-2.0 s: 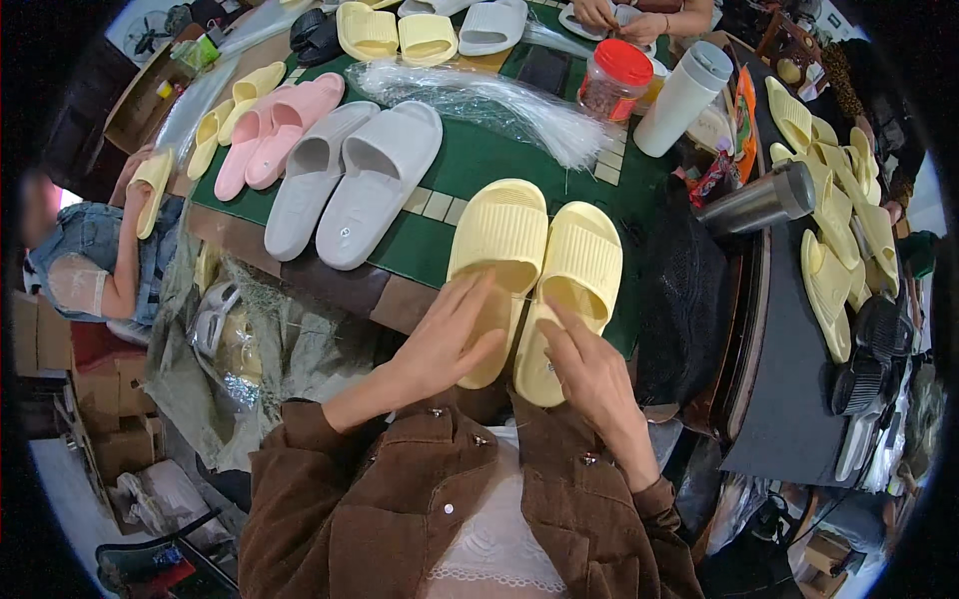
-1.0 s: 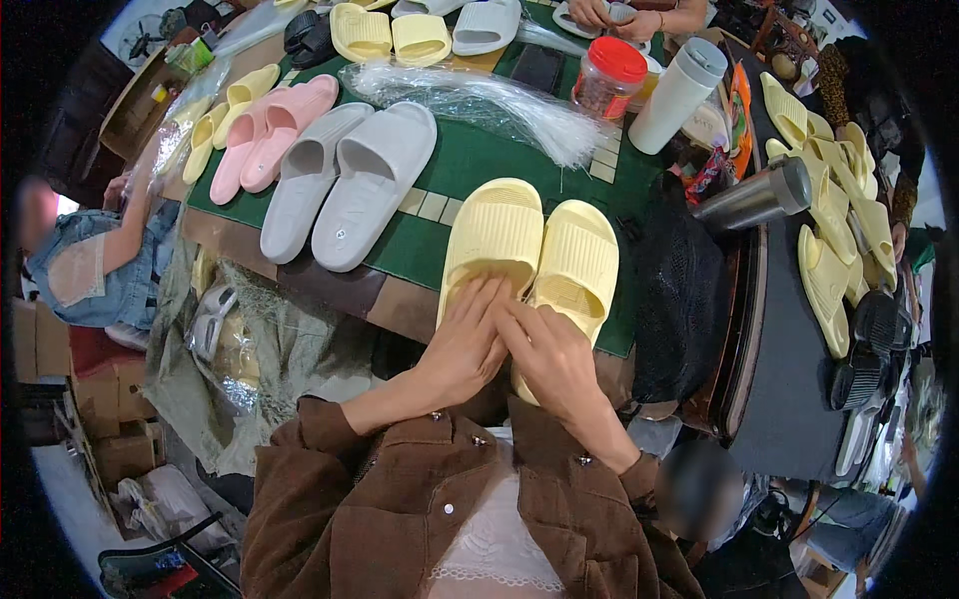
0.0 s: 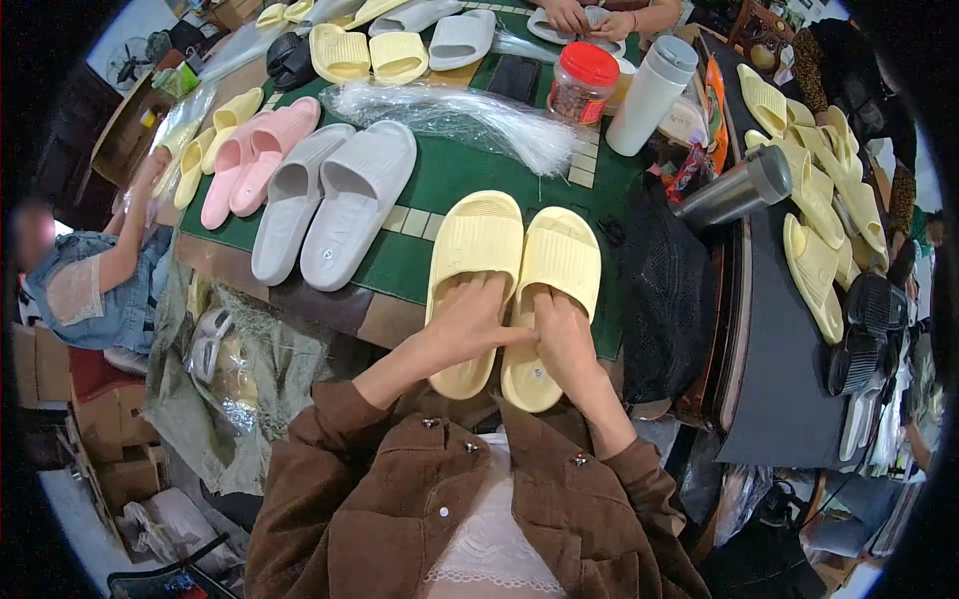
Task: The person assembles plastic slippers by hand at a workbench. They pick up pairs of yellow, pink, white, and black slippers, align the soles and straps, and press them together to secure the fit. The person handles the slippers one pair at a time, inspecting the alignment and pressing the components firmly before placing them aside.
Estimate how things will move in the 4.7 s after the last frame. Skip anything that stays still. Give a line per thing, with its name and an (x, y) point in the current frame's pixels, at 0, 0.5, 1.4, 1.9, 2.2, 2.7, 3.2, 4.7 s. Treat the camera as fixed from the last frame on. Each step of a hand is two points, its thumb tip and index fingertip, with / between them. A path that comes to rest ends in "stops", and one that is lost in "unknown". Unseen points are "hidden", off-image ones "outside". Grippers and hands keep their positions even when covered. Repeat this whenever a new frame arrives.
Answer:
left hand: (531, 337)/(498, 286) (526, 330)/(500, 279) (523, 315)/(505, 289) (530, 316)/(507, 292) (528, 310)/(508, 283) (541, 305)/(513, 281) (541, 322)/(506, 304) (543, 308)/(510, 297)
right hand: (542, 322)/(538, 299) (541, 305)/(539, 299) (522, 298)/(530, 300) (524, 296)/(529, 295) (519, 303)/(529, 298) (534, 310)/(538, 299) (539, 285)/(532, 301) (539, 199)/(538, 196)

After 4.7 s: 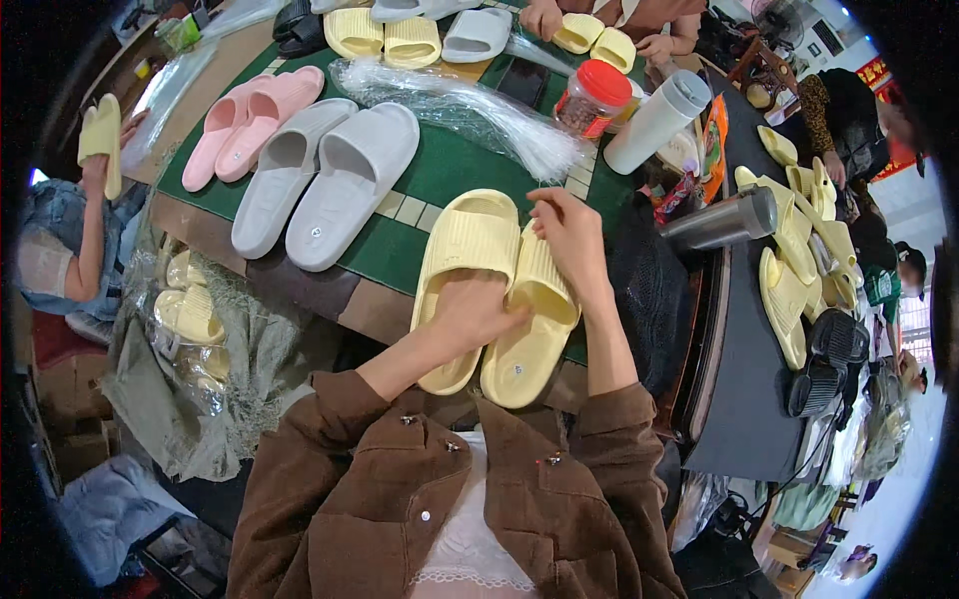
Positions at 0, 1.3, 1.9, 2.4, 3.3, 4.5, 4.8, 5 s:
left hand: (527, 311)/(493, 296) (523, 204)/(525, 198) (523, 207)/(520, 200) (526, 212)/(524, 207) (525, 215)/(522, 212) (522, 209)/(519, 203) (515, 201)/(516, 196) (511, 200)/(516, 191)
right hand: (538, 203)/(535, 200) (539, 208)/(538, 204) (535, 218)/(533, 206) (538, 217)/(537, 212) (536, 220)/(533, 208) (531, 219)/(530, 213) (538, 219)/(533, 215) (558, 210)/(549, 209)

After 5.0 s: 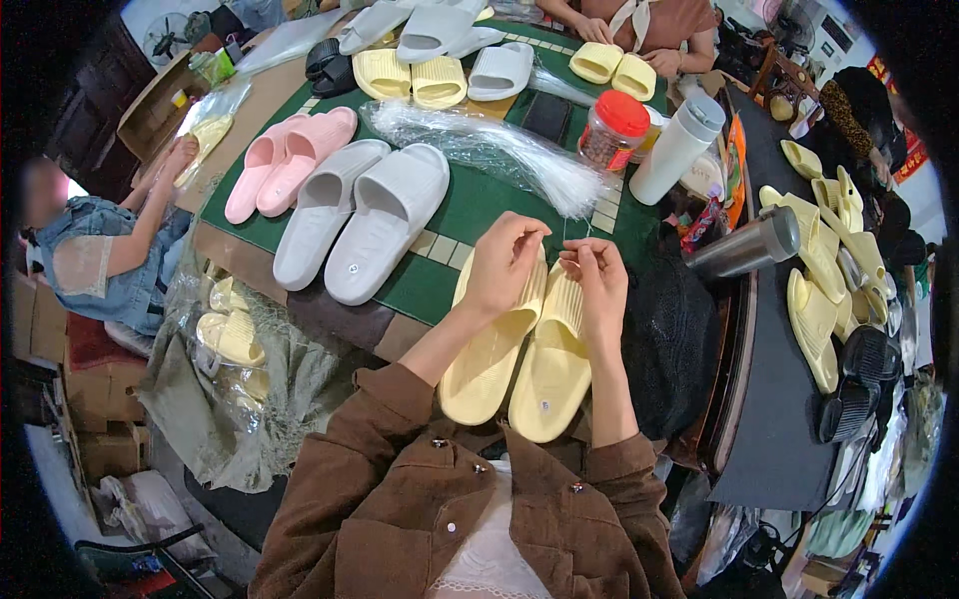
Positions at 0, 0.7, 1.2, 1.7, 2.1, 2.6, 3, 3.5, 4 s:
yellow slipper (left foot): (490, 328) (490, 328) (490, 315) (488, 318) (489, 318) (487, 309) (356, 198) (299, 184) (291, 195)
yellow slipper (right foot): (556, 343) (556, 343) (566, 338) (566, 340) (565, 340) (563, 337) (451, 221) (352, 195) (343, 174)
thin clear plastic tie: (565, 237) (569, 234) (659, 285) (745, 347) (782, 379) (765, 377) (761, 377) stops
left hand: (536, 237)/(541, 228) (544, 247)/(551, 239) (542, 355)/(575, 304) (529, 397)/(564, 348) (540, 383)/(554, 338) (540, 354)/(543, 316) (414, 218)/(409, 199) (316, 211)/(308, 179) (387, 240)/(392, 194)
right hand: (582, 245)/(575, 244) (586, 247)/(580, 243) (693, 280)/(688, 266) (829, 438)/(836, 422) (786, 391)/(785, 386) (770, 387)/(767, 385) stops

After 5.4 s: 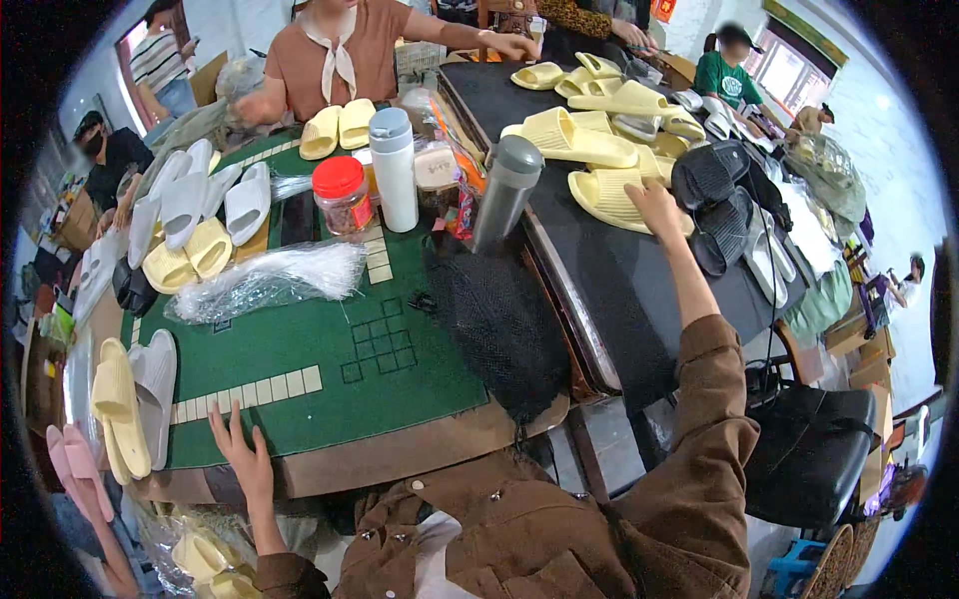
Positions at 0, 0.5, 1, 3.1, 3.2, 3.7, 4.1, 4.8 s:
yellow slipper (right foot): (623, 201) (660, 298) (639, 274) (383, 391) (383, 391) (401, 383) (405, 383) (402, 392)
yellow slipper (left foot): hidden (624, 214) (624, 214) (624, 214) (624, 214) (326, 422) (350, 416) (343, 415)
left hand: (248, 430)/(232, 403) (249, 432)/(237, 407) (250, 431)/(239, 406) (260, 428)/(244, 404) (261, 428)/(244, 405) (303, 431)/(260, 389) (321, 416)/(298, 373) (331, 418)/(306, 365)
right hand: (625, 186)/(642, 183) (677, 282)/(670, 278) (664, 249)/(654, 249) (411, 407)/(391, 375) (416, 405)/(397, 370) (439, 397)/(430, 341) (446, 386)/(422, 342) (442, 385)/(425, 350)

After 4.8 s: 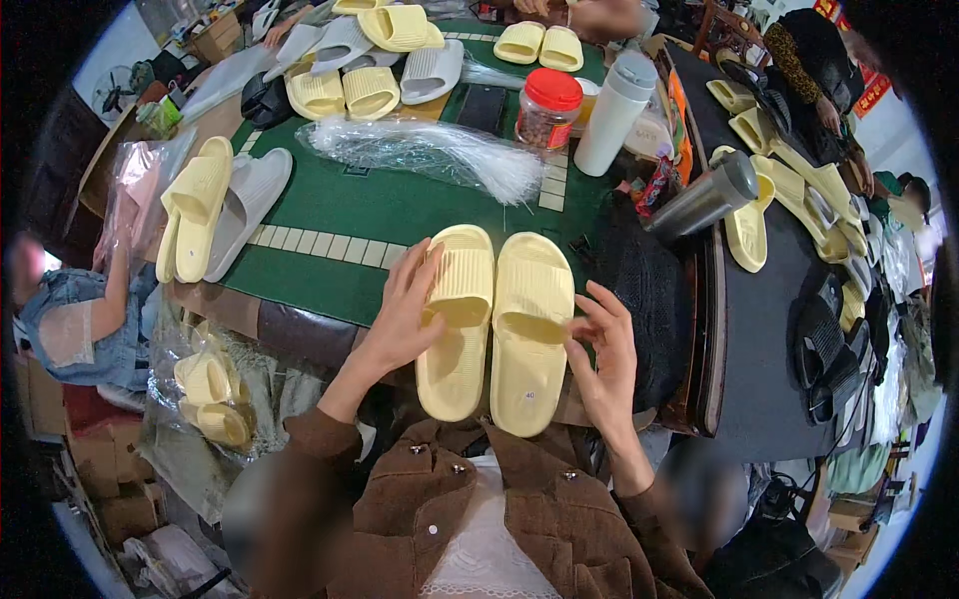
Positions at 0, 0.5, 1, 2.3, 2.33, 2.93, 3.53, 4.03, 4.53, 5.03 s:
thin clear plastic tie: hidden hidden hidden (491, 401) (491, 400) hidden hidden (510, 227) (483, 216) (479, 216)
left hand: (435, 312)/(441, 249) (490, 335)/(508, 291) (541, 403)/(559, 372) (452, 398)/(458, 380) (452, 395)/(457, 375) (510, 359)/(475, 298) (507, 322)/(485, 299) (507, 331)/(483, 316) (510, 332)/(485, 308) (510, 340)/(486, 309)
right hand: (573, 341)/(580, 300) (584, 330)/(573, 313) (579, 393)/(545, 392) (558, 379)/(556, 367) (556, 375)/(556, 362) (505, 312)/(512, 323) (506, 347)/(513, 320) (526, 237)/(525, 231) (490, 218)/(492, 215) (485, 218)/(489, 215)

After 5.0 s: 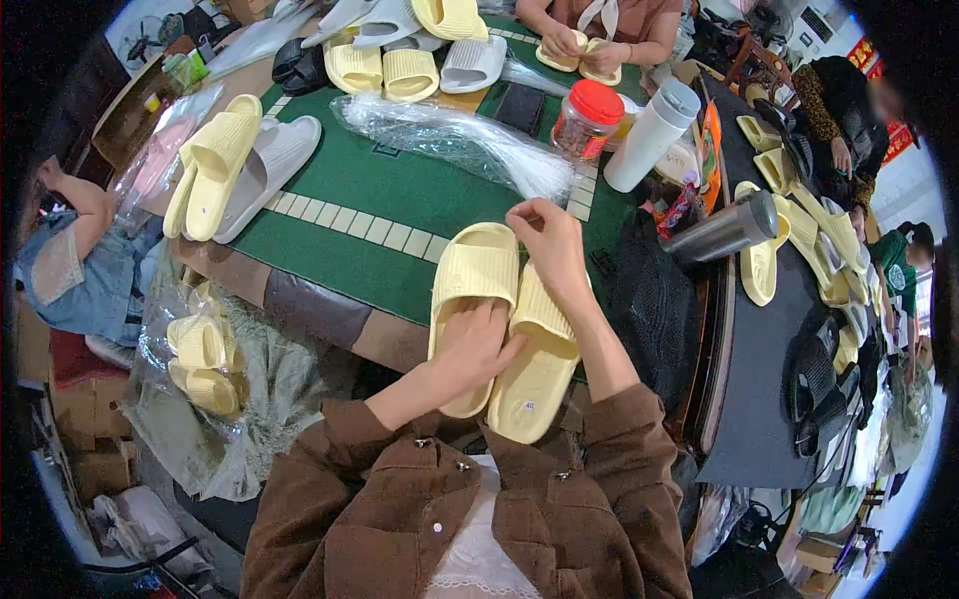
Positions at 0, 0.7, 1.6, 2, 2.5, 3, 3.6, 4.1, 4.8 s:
thin clear plastic tie: (506, 214) (542, 227) (533, 226) stops
left hand: (521, 340)/(501, 307) (538, 235)/(545, 218) (526, 233)/(527, 227) (519, 227)/(517, 221) (525, 235)/(523, 230) (528, 242)/(537, 230) (527, 241)/(544, 222) (524, 235)/(522, 225) (531, 238)/(527, 229)
right hand: (513, 217)/(516, 214) (541, 237)/(534, 232) (544, 234)/(536, 223) (534, 244)/(533, 229) (536, 240)/(537, 236) stops

